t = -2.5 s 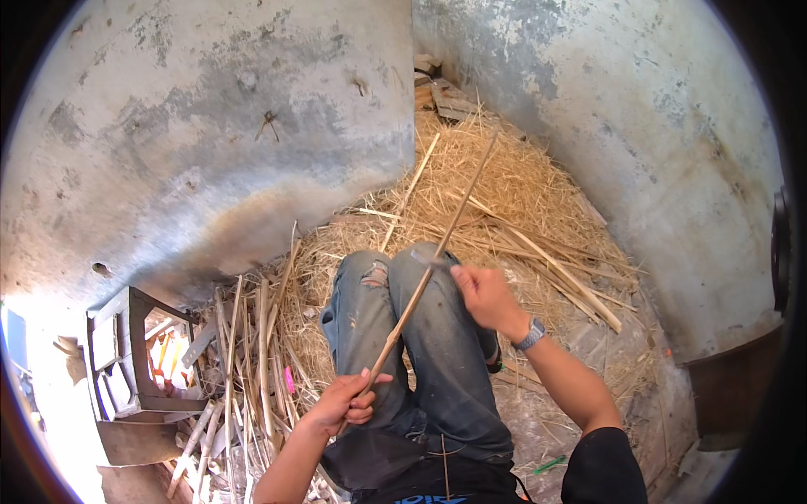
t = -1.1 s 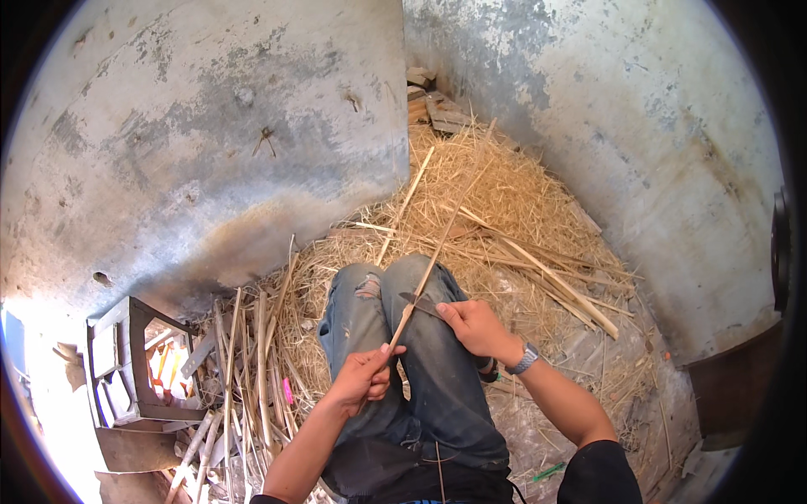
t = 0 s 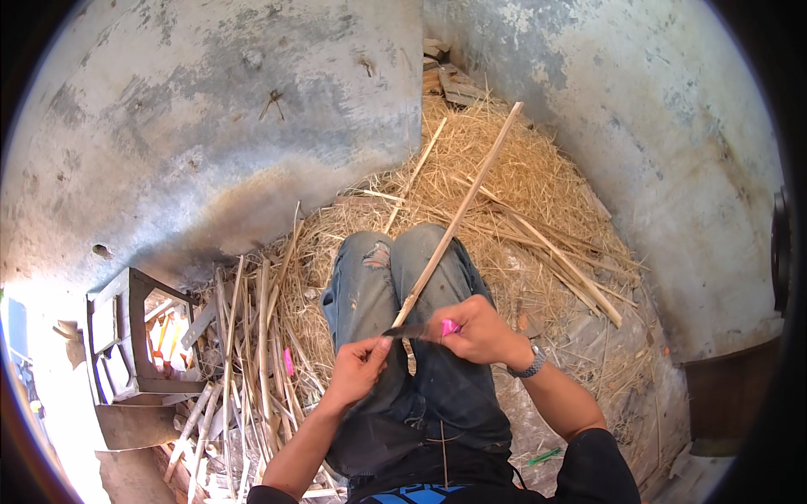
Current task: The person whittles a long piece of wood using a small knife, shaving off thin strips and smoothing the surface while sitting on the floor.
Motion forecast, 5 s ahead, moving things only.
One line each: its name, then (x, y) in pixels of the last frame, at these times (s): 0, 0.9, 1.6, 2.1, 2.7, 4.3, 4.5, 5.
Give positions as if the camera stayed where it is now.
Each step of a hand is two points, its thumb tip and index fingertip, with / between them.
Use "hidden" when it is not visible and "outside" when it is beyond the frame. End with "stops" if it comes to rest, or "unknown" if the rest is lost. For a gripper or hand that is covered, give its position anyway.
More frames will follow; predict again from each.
long wooden stick: (446, 239) (447, 236) (432, 254) (431, 261) stops
small knife with pink handle: (435, 330) (472, 239) (435, 289) (456, 253) (446, 285) (479, 279) stops
left hand: (388, 342)/(395, 338) (383, 356)/(383, 348) (367, 366)/(382, 367) (345, 380)/(345, 368) (356, 374)/(349, 367) stops
right hand: (431, 337)/(440, 335) (464, 243)/(483, 256) (439, 282)/(468, 291) (454, 256)/(475, 264) (444, 296)/(469, 297) (475, 288)/(500, 292) stops

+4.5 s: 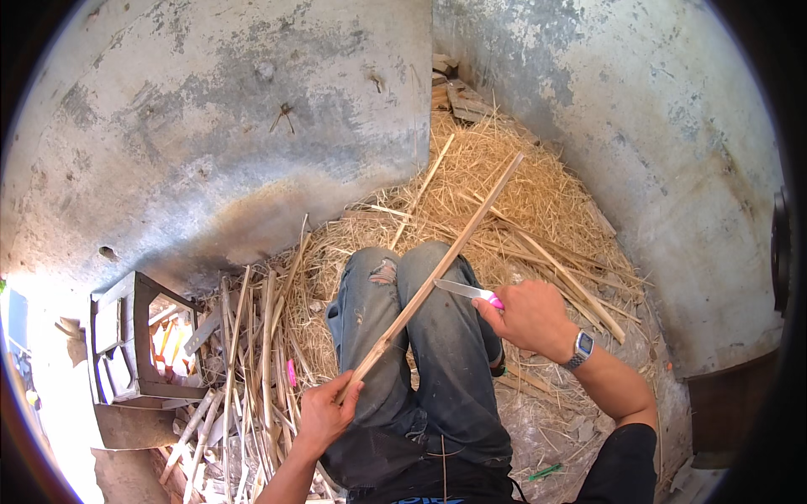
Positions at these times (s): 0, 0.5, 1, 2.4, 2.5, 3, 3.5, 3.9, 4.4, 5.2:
long wooden stick: (435, 276) (435, 277) (433, 282) (424, 292) (426, 289) (428, 285) (437, 264) (451, 263) (443, 273) (466, 267)
small knife with pink handle: (485, 296) (486, 292) (461, 271) (562, 192) (555, 200) (516, 220) (442, 295) (446, 310) (445, 293) (441, 295)
left hand: (361, 386)/(351, 375) (361, 388)/(353, 377) (359, 389)/(351, 382) (330, 401)/(323, 401) (333, 396)/(327, 396) (331, 391)/(326, 390) (377, 368)/(369, 367) (400, 349)/(394, 349) (415, 329)/(408, 323) (154, 353)/(159, 355)
right hand: (480, 306)/(506, 310) (479, 301)/(509, 307) (456, 283)/(478, 281) (559, 185)/(561, 208) (552, 190)/(549, 214) (518, 213)/(519, 236) (447, 291)/(456, 306) (446, 295)/(457, 323) (451, 290)/(458, 305) (445, 291)/(451, 302)

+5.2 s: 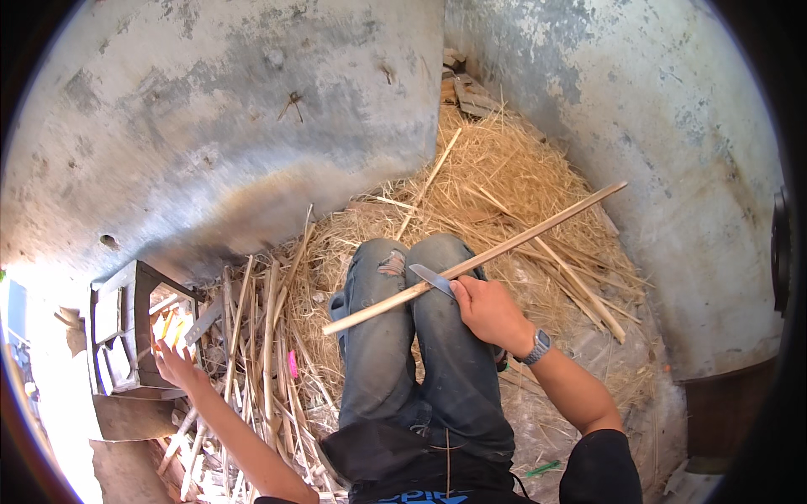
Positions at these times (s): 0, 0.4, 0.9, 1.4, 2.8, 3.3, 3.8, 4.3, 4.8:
long wooden stick: (477, 261) (473, 265) (458, 266) (410, 299) (445, 271) (448, 266) (462, 255) (462, 248) (464, 247)
small knife with pink handle: (450, 289) (455, 290) (480, 269) (529, 222) (518, 221) (491, 241) (504, 226) (485, 245) (463, 285)
left hand: (157, 342)/(161, 345) (362, 315)/(352, 293) (354, 351)/(345, 350) (301, 380)/(286, 385) (352, 355)/(334, 363) (369, 346)/(351, 353) (395, 332)/(377, 341) (401, 323)/(386, 331) (411, 317)/(394, 327)
right hand: (455, 284)/(460, 295) (459, 285)/(465, 297) (485, 270)/(494, 289) (533, 216)/(535, 236) (518, 221)/(519, 246) (501, 237)/(504, 259) (515, 224)/(516, 248) (493, 247)/(493, 266) (469, 279)/(475, 295)

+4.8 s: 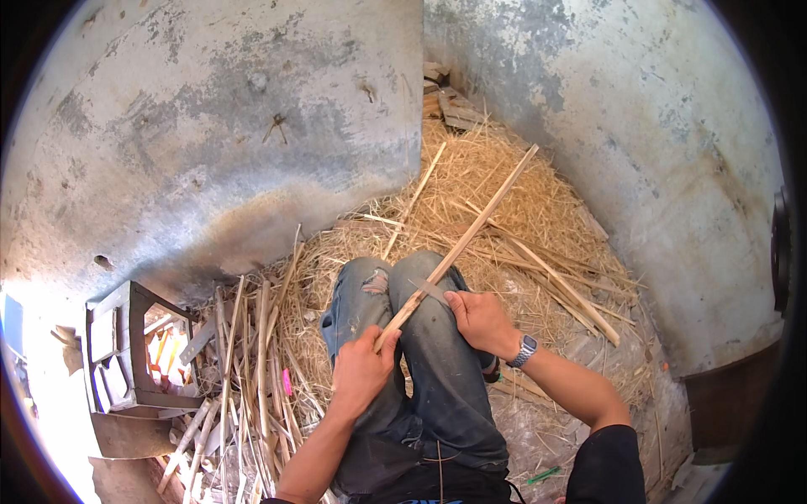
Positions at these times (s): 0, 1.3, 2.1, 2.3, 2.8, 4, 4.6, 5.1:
long wooden stick: (446, 262) (448, 261) (451, 264) (449, 264) (435, 280) (420, 302) (401, 322) (406, 311)
small knife with pink handle: (448, 300) (455, 288) (466, 278) (460, 270) (489, 231) (492, 239) (526, 222) (501, 235)
left hand: (396, 333)/(381, 343) (405, 325)/(389, 335) (401, 337)/(386, 345) (394, 346)/(378, 353) (360, 373)/(346, 380) (333, 410)/(328, 403) (310, 425)/(306, 420) (310, 419)/(307, 412)
right hand: (453, 293)/(461, 309) (459, 284)/(466, 301) (454, 279)/(469, 301) (436, 285)/(469, 295) (490, 240)/(493, 255) (487, 241)/(505, 259) (523, 220)/(533, 246) (496, 236)/(511, 253)

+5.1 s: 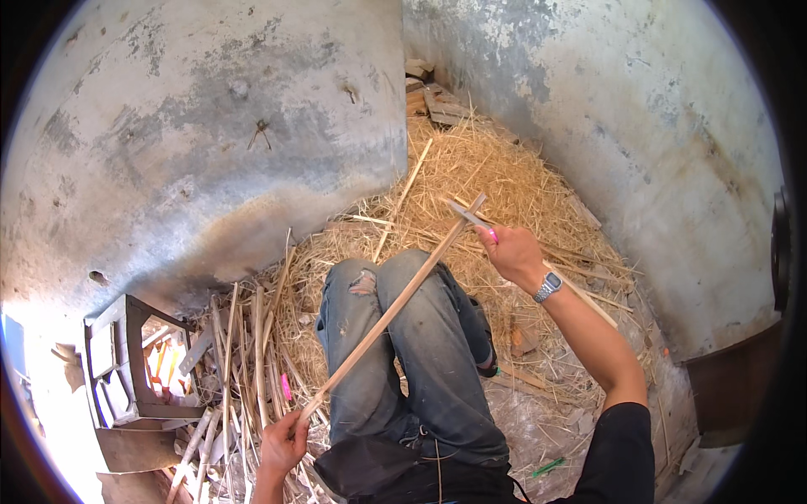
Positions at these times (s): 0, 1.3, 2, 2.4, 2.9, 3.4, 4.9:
long wooden stick: (393, 310) (384, 305) (419, 237) (396, 194) (389, 219) (360, 237) (349, 243)
small knife with pink handle: (484, 228) (459, 239) (487, 107) (464, 106) (452, 124) (399, 202) (387, 195)
left hand: (306, 423)/(302, 416) (304, 423)/(301, 415) (299, 384)/(296, 381) (305, 371)/(305, 373) (372, 226)/(379, 206) (379, 213)/(381, 197) (363, 237)/(372, 213)
right hand: (478, 230)/(496, 246) (453, 249)/(478, 245) (462, 86)/(457, 104) (477, 62)/(441, 78) (422, 123)/(412, 142) (398, 206)/(420, 214) (380, 202)/(405, 204)

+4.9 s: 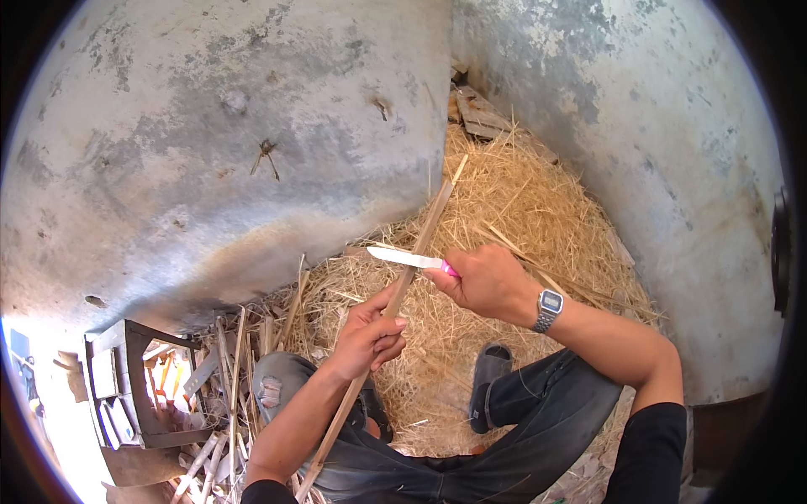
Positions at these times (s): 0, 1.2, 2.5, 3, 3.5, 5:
long wooden stick: (383, 325) (393, 347) (418, 356) (439, 322) (428, 301) (466, 249)
small knife with pink handle: (434, 263) (496, 224) (520, 224) (540, 192) (470, 248) (491, 240)
left hand: (402, 322)/(412, 283) (414, 346)/(426, 299) (438, 317)/(456, 287) (444, 323)/(462, 302) (432, 300)/(451, 273) (434, 326)/(445, 300)
right hand: (425, 277)/(454, 273) (505, 223)/(505, 241) (498, 232)/(494, 232) (545, 192)/(536, 216) (481, 244)/(467, 241) (494, 239)/(500, 267)

